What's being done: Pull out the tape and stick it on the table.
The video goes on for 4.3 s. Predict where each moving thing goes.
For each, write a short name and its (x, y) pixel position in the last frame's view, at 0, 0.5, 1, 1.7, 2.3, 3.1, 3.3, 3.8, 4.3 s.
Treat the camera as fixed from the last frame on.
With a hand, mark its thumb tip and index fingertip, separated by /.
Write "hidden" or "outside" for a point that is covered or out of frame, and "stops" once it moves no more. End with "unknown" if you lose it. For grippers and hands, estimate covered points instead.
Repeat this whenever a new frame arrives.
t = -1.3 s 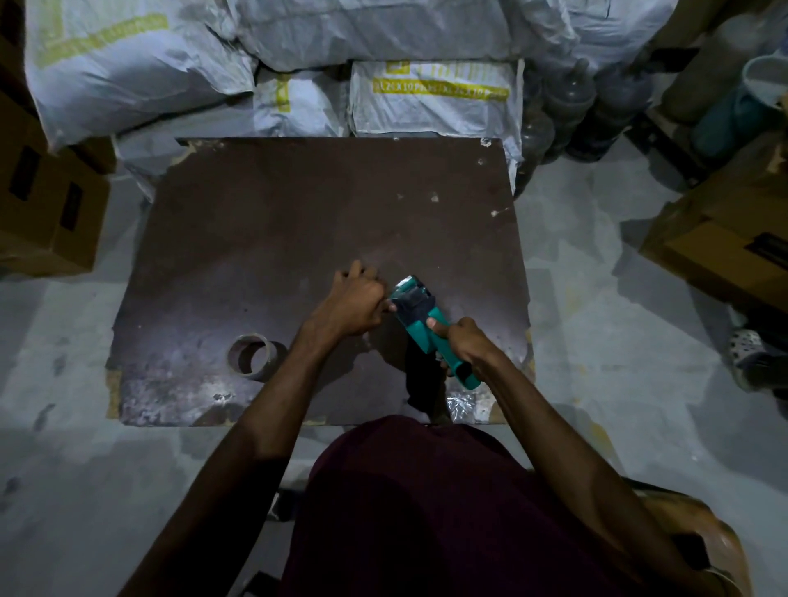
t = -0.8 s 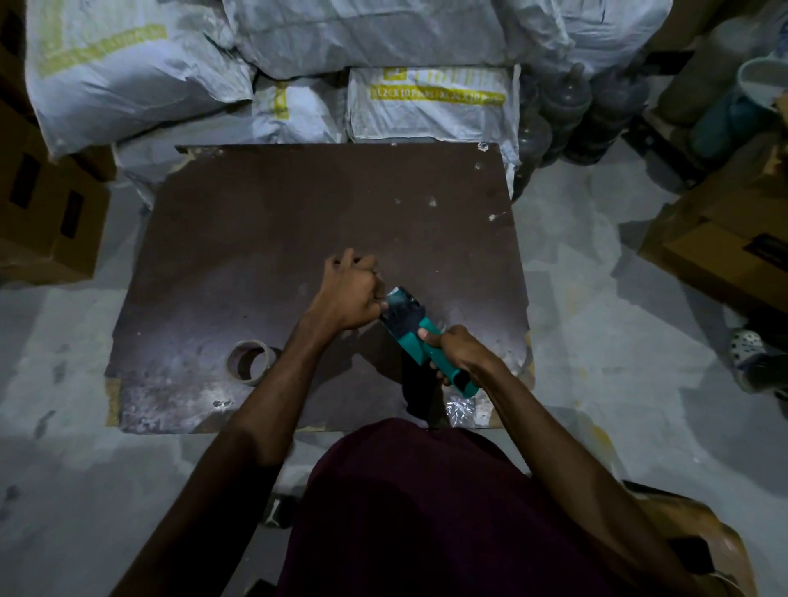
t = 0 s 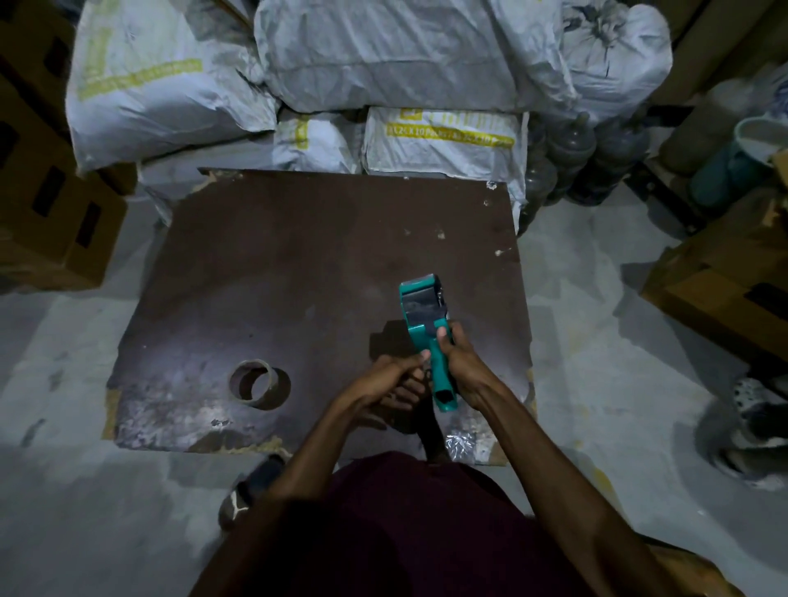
teal tape dispenser with tape roll: (427, 327) (404, 321) (392, 317) (413, 345) (401, 406) (411, 462) (406, 466) (411, 468) (419, 478)
strip of clear tape: hidden hidden hidden hidden (458, 414) (455, 448) (451, 453) (446, 461) (453, 461)
left hand: (430, 353)/(427, 380) (435, 357)/(441, 345) (417, 367)/(415, 355) (410, 387)/(407, 382) (373, 448)/(376, 434) (402, 520)/(391, 508) (401, 526)/(388, 514) (406, 525)/(388, 510) (408, 524)/(390, 517)
right hand: (439, 326)/(432, 330) (420, 324)/(409, 313) (467, 320)/(432, 358) (464, 363)/(451, 361) (470, 404)/(473, 417) (466, 432)/(467, 431) (454, 435)/(460, 435) (458, 437)/(454, 431) (475, 480)/(454, 441)

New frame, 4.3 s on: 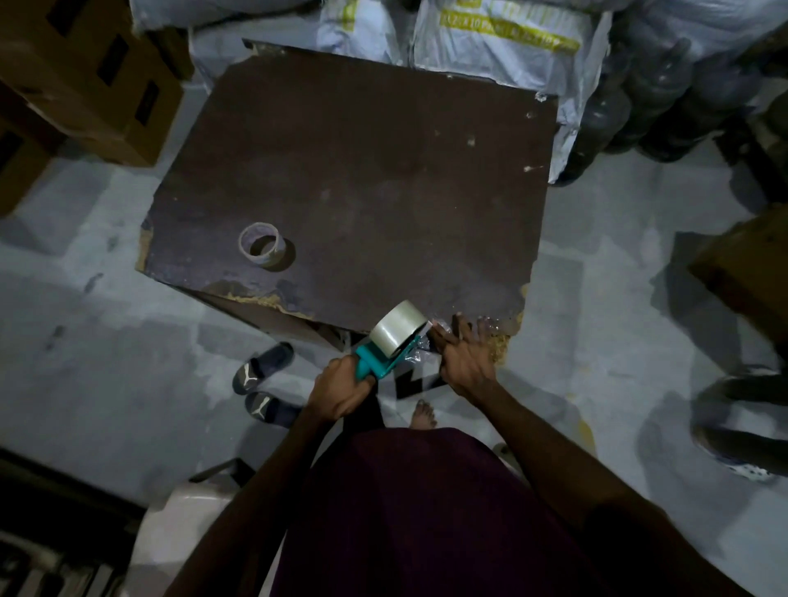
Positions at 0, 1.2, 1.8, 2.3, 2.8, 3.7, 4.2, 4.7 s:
teal tape dispenser with tape roll: (390, 346) (353, 372) (352, 353) (375, 286) (385, 246) (408, 220) (413, 199) (419, 175)
left hand: (371, 376)/(359, 373) (337, 407)/(324, 400) (346, 388)/(331, 396) (369, 336)/(360, 329) (390, 288)/(378, 283) (398, 257)/(401, 255) unknown
right hand: (445, 367)/(434, 332) (446, 364)/(432, 329) (447, 358)/(432, 328) (441, 352)/(429, 326) (428, 315)/(426, 309) (405, 250)/(409, 227) (414, 236)/(418, 211) (424, 212)/(429, 187)

